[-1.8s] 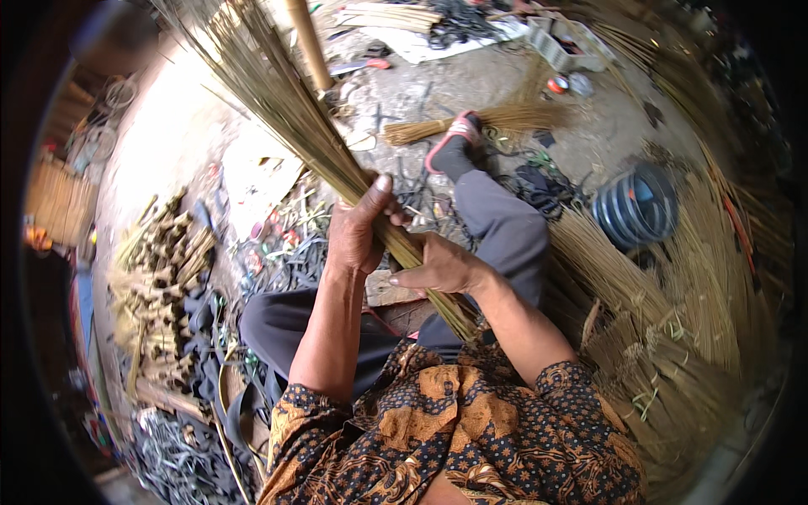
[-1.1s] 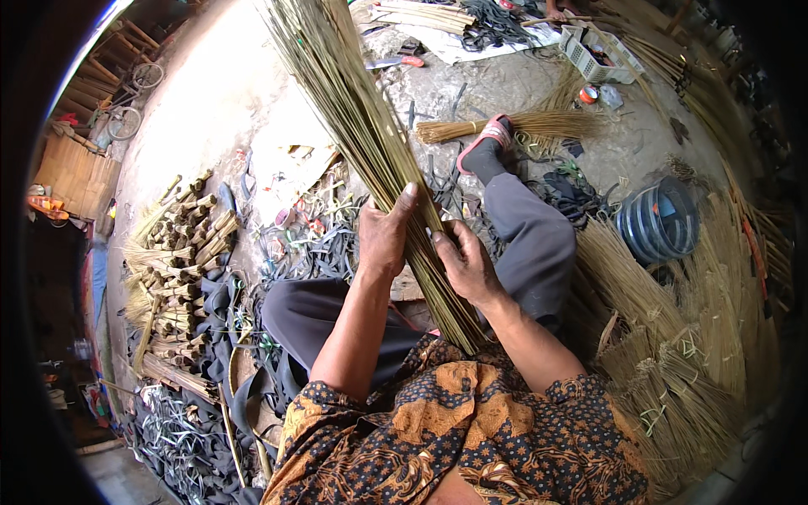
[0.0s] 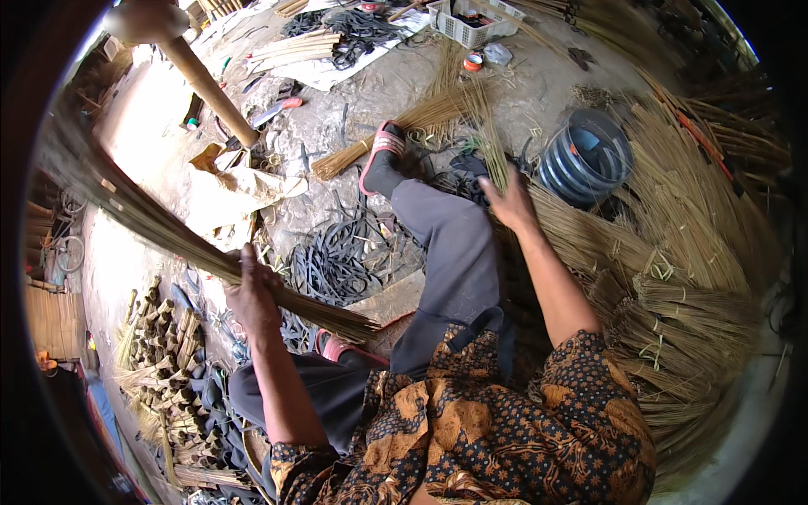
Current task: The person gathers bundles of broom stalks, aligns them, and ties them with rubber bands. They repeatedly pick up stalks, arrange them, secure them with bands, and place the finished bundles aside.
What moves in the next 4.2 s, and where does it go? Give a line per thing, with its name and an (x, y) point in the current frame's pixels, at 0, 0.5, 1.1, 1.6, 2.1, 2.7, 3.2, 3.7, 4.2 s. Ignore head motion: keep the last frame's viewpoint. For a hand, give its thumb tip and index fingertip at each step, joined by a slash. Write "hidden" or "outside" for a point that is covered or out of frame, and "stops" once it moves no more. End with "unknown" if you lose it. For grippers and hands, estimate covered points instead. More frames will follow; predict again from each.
greenish broom stalk bundle: (189, 246) (312, 205) (321, 216) (349, 206) (398, 178) (374, 156) (286, 191) (238, 226) (237, 229)
thin bunch of green stalks: (492, 151) (474, 150) stops
left hand: (244, 245)/(248, 252) (371, 274)/(364, 260) (389, 277)/(378, 259) (409, 275)/(401, 266) (422, 281)/(413, 278) (398, 288)/(391, 285) (295, 255)/(289, 248) (251, 260)/(244, 259) (250, 261)/(241, 263)
right hand: (478, 182)/(509, 162) (299, 264)/(301, 253) (335, 275)/(331, 268) (354, 269)/(352, 261) (356, 221)/(346, 218) (342, 220)/(343, 221) (317, 196)/(312, 204) (376, 277)/(381, 270) (361, 275)/(360, 270)

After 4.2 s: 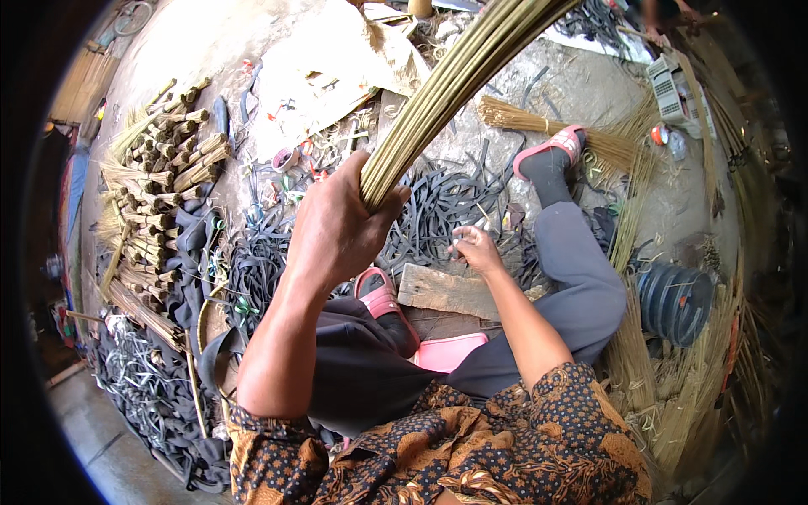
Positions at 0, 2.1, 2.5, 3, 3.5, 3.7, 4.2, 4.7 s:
greenish broom stalk bundle: (410, 133) (593, 253) (574, 206) (539, 168) (601, 273) (574, 194) (546, 194) (564, 197)
black rubber strip: (457, 245) (501, 285) (466, 230) (465, 242) (498, 314) (476, 242) (475, 246) (498, 271)
left hand: (402, 193)/(378, 178) (503, 329)/(488, 309) (470, 252)/(460, 241) (451, 220)/(442, 211) (508, 363)/(505, 348) (481, 266)/(465, 248) (474, 252)/(452, 238) (500, 258)/(469, 256)
right hand: (453, 242)/(452, 234) (502, 269)/(493, 244) (465, 242)/(472, 235) (485, 319)/(485, 316) (510, 292)/(505, 276) (523, 271)/(518, 249) (489, 271)/(480, 287) (529, 341)/(525, 344)

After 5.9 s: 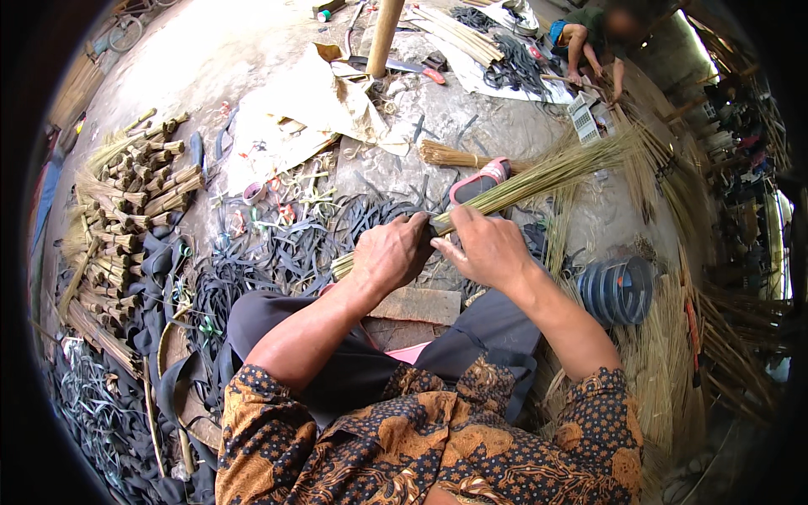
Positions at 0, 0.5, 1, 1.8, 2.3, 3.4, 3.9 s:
greenish broom stalk bundle: (492, 202) (472, 208) (469, 174) (449, 143) (409, 118) (437, 172) (414, 187)
black rubber strip: (429, 229) (436, 222) (448, 213) (423, 197) (433, 220) (451, 272) hidden
left hand: (434, 241)/(419, 229) (429, 238)/(423, 229) (453, 219)/(443, 221) (427, 206)/(423, 209) (449, 172)/(443, 160) (478, 206)/(456, 225) (434, 254)/(427, 263)
right hand: (449, 234)/(460, 228) (444, 236)/(455, 233) (463, 227)/(463, 227) (443, 199)/(454, 192) (406, 257)/(419, 246) (476, 284)/(487, 245) (517, 291)/(519, 288)

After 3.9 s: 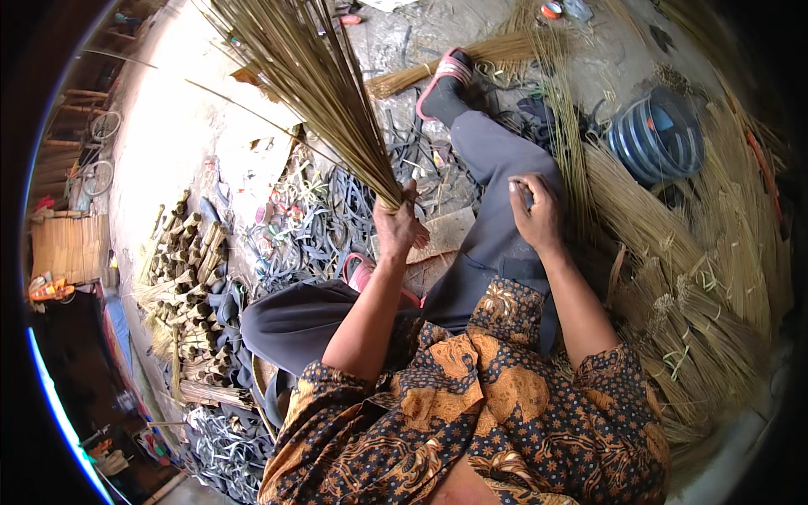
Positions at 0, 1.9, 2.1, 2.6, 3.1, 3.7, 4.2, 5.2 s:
stalk bundle with red tie: hidden hidden hidden (658, 436) (638, 435) (667, 432) (730, 327) (719, 364)
left hand: (409, 188)/(411, 199) (301, 152)/(303, 159) (297, 141)/(305, 141) (345, 109)/(349, 114) (331, 114)/(332, 119) (327, 113)/(331, 117) (319, 125)/(322, 127) (313, 120)/(316, 124)
right hand: (514, 188)/(516, 183) (556, 209)/(555, 203) (573, 244)/(575, 240) (675, 379)/(676, 380) (618, 418)/(604, 430) (662, 426)/(656, 422) (672, 329)/(672, 319) (629, 424)/(613, 428)

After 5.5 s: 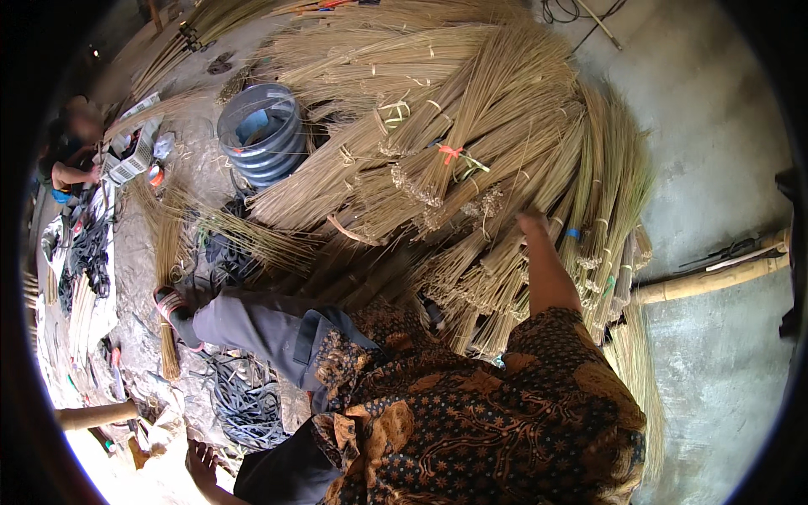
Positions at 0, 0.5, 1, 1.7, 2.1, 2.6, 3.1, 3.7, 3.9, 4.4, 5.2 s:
tan broom stalk bundle: (550, 189) (557, 163) (376, 108) (139, 398) (148, 355) (135, 306) outside (234, 403) (239, 394) stops
left hand: (188, 441)/(193, 439) (185, 437)/(192, 436) (186, 434)/(190, 434) (136, 377)/(156, 376) (129, 361)/(140, 342) (212, 356)/(192, 346) outside (253, 393)/(259, 392) (264, 384)/(274, 389) (270, 385)/(280, 390) (248, 398)/(265, 386)
right hand: (511, 211)/(530, 211) (532, 177)/(529, 181) (411, 185)/(423, 168) (267, 383)/(242, 343) (193, 373)/(178, 359) (103, 328)/(104, 316) (236, 131)/(234, 137) (230, 388)/(249, 387) (249, 390)/(256, 377) (235, 394)/(240, 385) (263, 390)/(274, 390)

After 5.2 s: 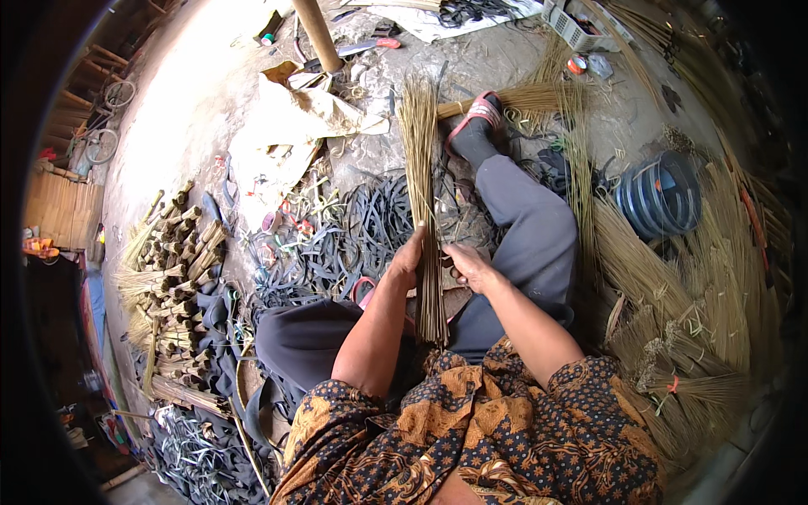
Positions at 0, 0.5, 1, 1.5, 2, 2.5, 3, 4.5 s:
tan broom stalk bundle: (424, 215) (424, 218) (426, 214) (425, 213) (415, 219) (406, 209) (400, 189) (475, 123)
thin bunch of tan stalks: hidden hidden hidden hidden (443, 229) (485, 196) (597, 204) (586, 180)
left hand: (424, 225)/(441, 243) (430, 236)/(439, 246) (430, 239)/(437, 248) (430, 236)/(437, 246) (429, 239)/(436, 247) (423, 233)/(422, 241) (417, 215)/(413, 228) (486, 186)/(481, 166)
right hand: (442, 244)/(442, 255) (432, 251)/(429, 254) (432, 253)/(429, 253) (433, 249)/(431, 254) (435, 250)/(432, 254) (474, 214)/(479, 228) (588, 226)/(588, 241) (450, 146)/(448, 139)

